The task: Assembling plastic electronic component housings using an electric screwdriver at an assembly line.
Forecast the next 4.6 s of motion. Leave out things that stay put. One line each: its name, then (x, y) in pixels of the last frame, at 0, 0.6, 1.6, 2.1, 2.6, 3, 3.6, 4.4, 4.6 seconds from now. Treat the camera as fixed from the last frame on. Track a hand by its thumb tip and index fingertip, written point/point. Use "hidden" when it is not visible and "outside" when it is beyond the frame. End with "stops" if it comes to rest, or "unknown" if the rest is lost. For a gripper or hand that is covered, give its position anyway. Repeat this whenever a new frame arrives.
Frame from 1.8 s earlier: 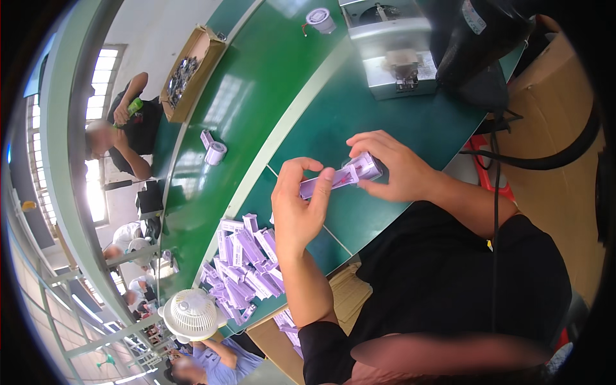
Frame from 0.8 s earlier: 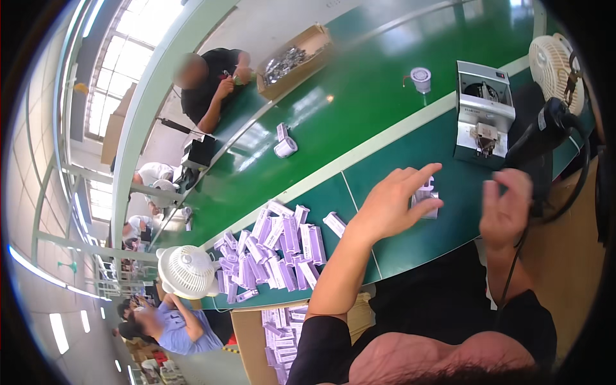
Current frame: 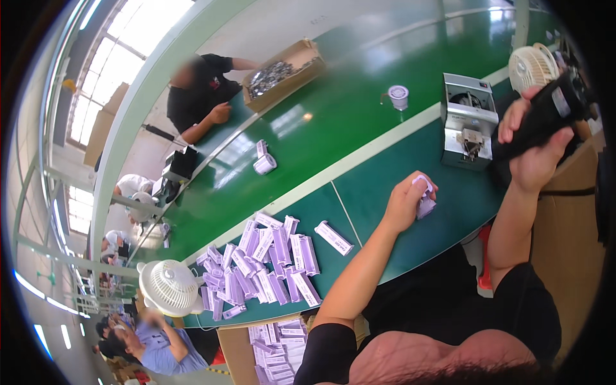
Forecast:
black electric screwdriver: (541, 116) (514, 96) (497, 98) (423, 75) (415, 79) (420, 76) (435, 111) (544, 103) (521, 129)
purple handheld fan assembly: (424, 197) (434, 196) (439, 194) (438, 199) (431, 207) (433, 207) (427, 198) (402, 178) (336, 144)
left hand: (422, 176)/(431, 190) (416, 178)/(426, 191) (415, 169)/(432, 186) (408, 174)/(425, 181) (396, 177)/(409, 176) (400, 180)/(413, 177) (413, 181)/(425, 188) (395, 156)/(396, 164) (319, 121)/(323, 135)
right hand: (571, 134)/(519, 84) (556, 157)/(505, 72) (552, 37)/(454, 33) (460, 98)/(418, 118) (443, 110)/(415, 115) (450, 108)/(415, 115) (473, 131)/(400, 110) (577, 136)/(514, 63) (532, 142)/(508, 98)

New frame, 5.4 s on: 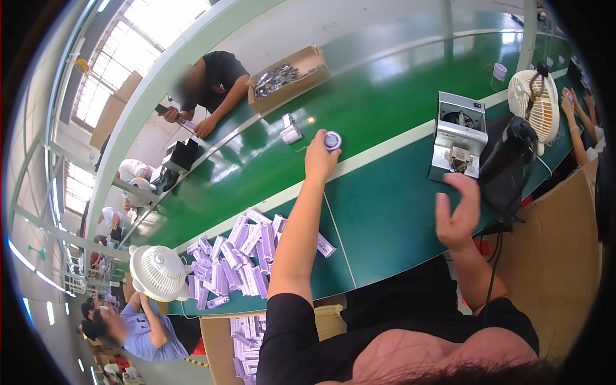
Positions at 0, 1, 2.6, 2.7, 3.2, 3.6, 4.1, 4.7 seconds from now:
black electric screwdriver: (508, 156) (508, 156) (508, 156) (508, 156) (508, 156) (508, 156) (508, 156) (514, 137)
round purple fan head: (332, 141) (394, 226) (398, 230) (397, 230) (397, 233) (395, 231) (401, 227) (395, 235)
purple plastic handle housing: (325, 245) (343, 234) (403, 216) (405, 218) (412, 220) (399, 209) (407, 210) (400, 216)
left hand: (341, 152)/(326, 133) (338, 243)/(334, 224) (401, 193)/(391, 203) (403, 193)/(392, 203) (411, 194)/(403, 197) (381, 184)/(395, 197) (403, 187)/(409, 199) (395, 196)/(407, 213)
right hand: (440, 196)/(451, 180) (400, 220)/(397, 208) (400, 238)/(404, 209) (399, 238)/(404, 209) (398, 239)/(403, 210) (397, 240)/(404, 208) (452, 210)/(471, 190) (527, 138)/(497, 113)

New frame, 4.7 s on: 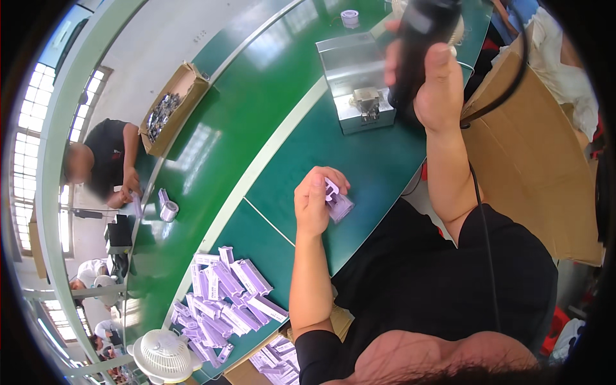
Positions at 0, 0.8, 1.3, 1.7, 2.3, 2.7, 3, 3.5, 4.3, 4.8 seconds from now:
black electric screwdriver: (420, 46) (391, 58) (327, 120) (281, 122) (316, 116) (334, 132) (346, 133) (408, 79) (414, 66) (414, 66)
round purple fan head: (341, 208) (340, 208) (342, 207) (342, 208) (348, 201) (348, 202) (347, 203) (338, 179) (210, 169) (210, 169)
purple plastic handle housing: (331, 192) (332, 190) (337, 187) (334, 195) (346, 186) (347, 171) (348, 168) (318, 154) (212, 145) (212, 145)
purple plastic handle housing: hidden hidden hidden hidden hidden hidden hidden hidden (230, 248) (228, 236)
left hand: (315, 174)/(339, 183) (305, 170)/(341, 187) (311, 168)/(345, 182) (318, 178)/(333, 172) (323, 171)/(344, 175) (319, 156)/(350, 174) (323, 154)/(352, 170) (317, 152)/(305, 147) (200, 184)/(193, 185) (229, 237)/(224, 232)
right hand: (437, 41)/(388, 31) (512, 0)/outside outside/(221, 50) (289, 136)/(271, 159) (376, 127)/(280, 124) (403, 97)/(303, 96) (427, 51)/(321, 69) (430, 51)/(400, 45) (319, 162)/(311, 157) (282, 199)/(274, 190)

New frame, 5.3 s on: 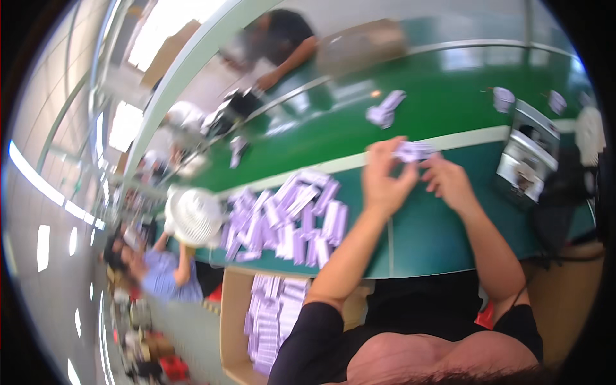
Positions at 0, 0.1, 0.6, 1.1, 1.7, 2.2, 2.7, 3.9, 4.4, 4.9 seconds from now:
round purple fan head: (502, 99) (502, 99) (502, 99) (502, 99) (502, 99) (502, 99) hidden (451, 185) (495, 187) (505, 191)
purple plastic handle housing: (414, 151) (434, 155) (429, 159) (421, 171) (409, 155) (393, 152) (393, 150) (411, 167) (417, 171) (419, 172)
left hand: (412, 163)/(405, 137) (428, 172)/(422, 150) (429, 182)/(418, 153) (425, 189)/(411, 155) (420, 170)/(400, 146) (408, 161)/(390, 141) (406, 160)/(385, 139) (408, 171)/(395, 155) (415, 176)/(396, 155) unknown
right hand: (437, 158)/(426, 165) (448, 154)/(435, 162) (439, 170)/(436, 158) (432, 179)/(429, 169) (446, 163)/(444, 154) (445, 86)/(452, 66) (473, 100)/(483, 91) (446, 204)/(445, 191) (451, 191)/(452, 185) (452, 191)/(453, 186)

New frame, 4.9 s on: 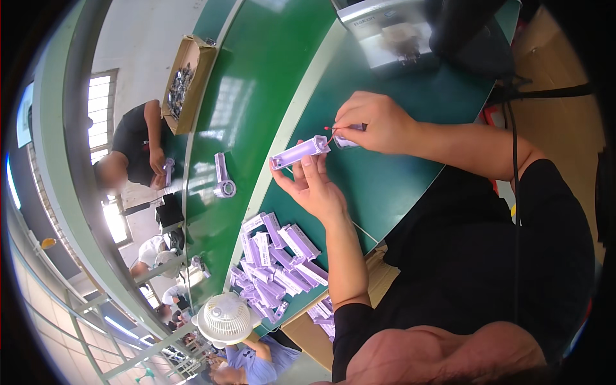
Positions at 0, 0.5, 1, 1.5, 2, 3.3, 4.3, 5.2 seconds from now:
black electric screwdriver: (462, 21) (462, 21) (462, 21) (462, 21) (462, 21) (453, 12) (192, 200) (146, 149)
round purple fan head: (348, 136) (347, 143) (350, 142) (352, 136) (358, 145) (348, 165) (344, 168) (353, 161)
purple plastic handle housing: (301, 153) (302, 152) (314, 151) (316, 149) (327, 154) (327, 141) (325, 141) (330, 145)
right hand: (344, 133)/(341, 128) (344, 139)/(342, 136) (355, 134)/(347, 130) (370, 148)/(350, 122) (371, 157)/(345, 125) unknown

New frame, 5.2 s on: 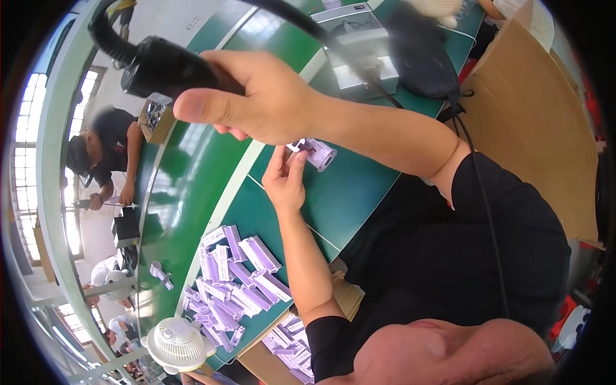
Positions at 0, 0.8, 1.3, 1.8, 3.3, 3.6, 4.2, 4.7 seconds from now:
black electric screwdriver: (178, 75) (180, 94) (214, 90) (382, 37) (406, 45) stops
round purple fan head: (322, 156) (319, 157) (314, 163) (272, 153) (196, 162) stops
purple plastic handle housing: (302, 145) (299, 144) (297, 144) (234, 142) (189, 150) stops
round purple fan head: (297, 43) (297, 43) (297, 43) (297, 43) (327, 172) (337, 184) (338, 188) (336, 192)
purple plastic handle housing: hidden hidden hidden (251, 256) (251, 256) (253, 257) (276, 217) (296, 209)
left hand: (302, 153)/(287, 134) (300, 154)/(297, 146) (310, 146)/(297, 126) (253, 129)/(247, 130) (330, 190)/(306, 172) (265, 259)/(256, 263) (275, 221)/(266, 212) (290, 212)/(274, 208)
right hand: (172, 108)/(198, 114) (180, 128)/(196, 120) (211, 88)/(194, 98) outside (331, 177)/(316, 149) (345, 189)/(324, 167) (333, 180)/(324, 175) (334, 188)/(327, 182)

